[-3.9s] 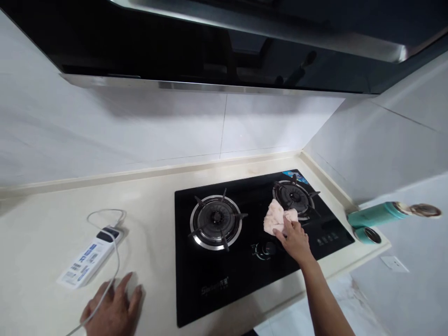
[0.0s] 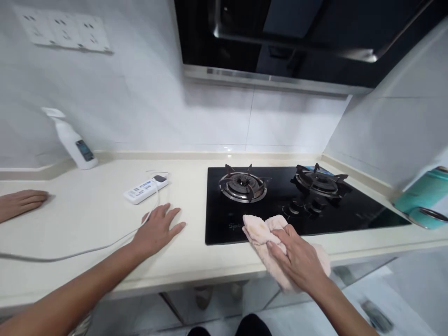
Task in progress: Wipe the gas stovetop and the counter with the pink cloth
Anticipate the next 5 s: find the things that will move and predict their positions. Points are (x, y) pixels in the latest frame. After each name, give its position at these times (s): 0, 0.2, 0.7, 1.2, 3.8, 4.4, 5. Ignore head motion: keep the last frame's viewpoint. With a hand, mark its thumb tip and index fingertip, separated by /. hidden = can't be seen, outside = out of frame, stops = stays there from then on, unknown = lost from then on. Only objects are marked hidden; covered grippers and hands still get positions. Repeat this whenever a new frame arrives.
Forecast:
pink cloth: (278, 246) (278, 250) (167, 291) (194, 279) (352, 261) (202, 296) (213, 290)
left hand: (182, 225)/(179, 212) (162, 248)/(165, 232) (131, 237)/(137, 232) (132, 240)/(135, 232) (134, 236)/(132, 228) (134, 260)/(138, 248) (190, 290)/(200, 268)
right hand: (273, 242)/(270, 237) (269, 246)/(266, 240) (135, 335)/(128, 307) (196, 291)/(182, 269) (349, 260)/(340, 242) (180, 296)/(182, 266) (242, 235)/(233, 224)

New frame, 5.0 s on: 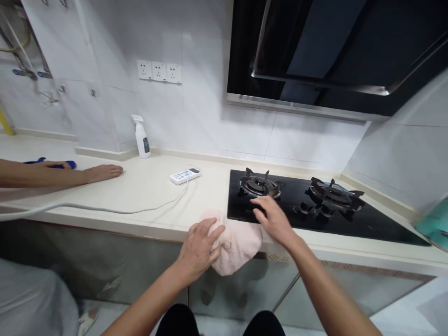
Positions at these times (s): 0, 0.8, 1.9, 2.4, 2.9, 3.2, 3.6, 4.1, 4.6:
pink cloth: (230, 245) (164, 237) (136, 236) (200, 241) (273, 251) (254, 249) (250, 255) (238, 243) (356, 258)
left hand: (213, 243)/(222, 227) (155, 240)/(160, 220) (131, 235)/(138, 218) (196, 243)/(208, 226) (269, 246)/(280, 239) (246, 244)/(264, 231) (233, 242)/(239, 216) (214, 213)/(212, 207) (213, 215)/(211, 209)
right hand: (256, 211)/(250, 203) (286, 218)/(285, 215) (287, 219)/(285, 215) (285, 218)/(284, 214) (285, 217)/(283, 213) (291, 214)/(288, 212) (231, 257)/(245, 227) (237, 251)/(236, 234) (368, 248)/(366, 237)

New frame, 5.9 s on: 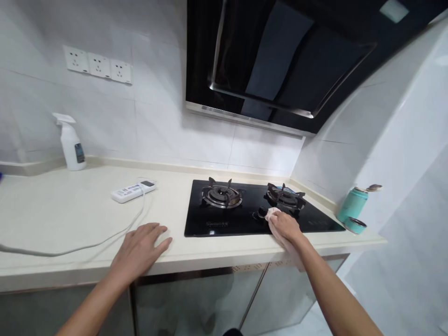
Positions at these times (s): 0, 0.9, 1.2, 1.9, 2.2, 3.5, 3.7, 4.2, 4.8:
pink cloth: (281, 233) (252, 220) (252, 225) (213, 240) (268, 235) (282, 237) (313, 233) (313, 239) (280, 252)
right hand: (272, 216)/(270, 217) (240, 204)/(244, 203) (237, 208)/(242, 203) (188, 254)/(187, 230) (254, 232)/(255, 226) (275, 243)/(285, 235) (310, 237)/(321, 236) (305, 239)/(320, 245) (271, 254)/(288, 256)

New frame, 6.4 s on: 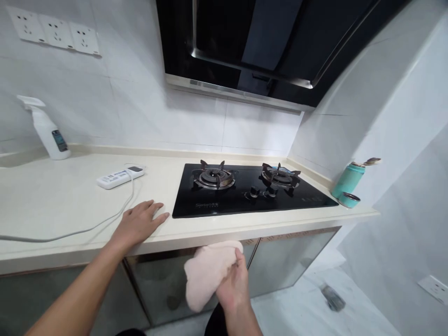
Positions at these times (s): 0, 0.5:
pink cloth: (210, 272) (295, 249)
right hand: (237, 248)/(222, 247) (313, 235)/(305, 233)

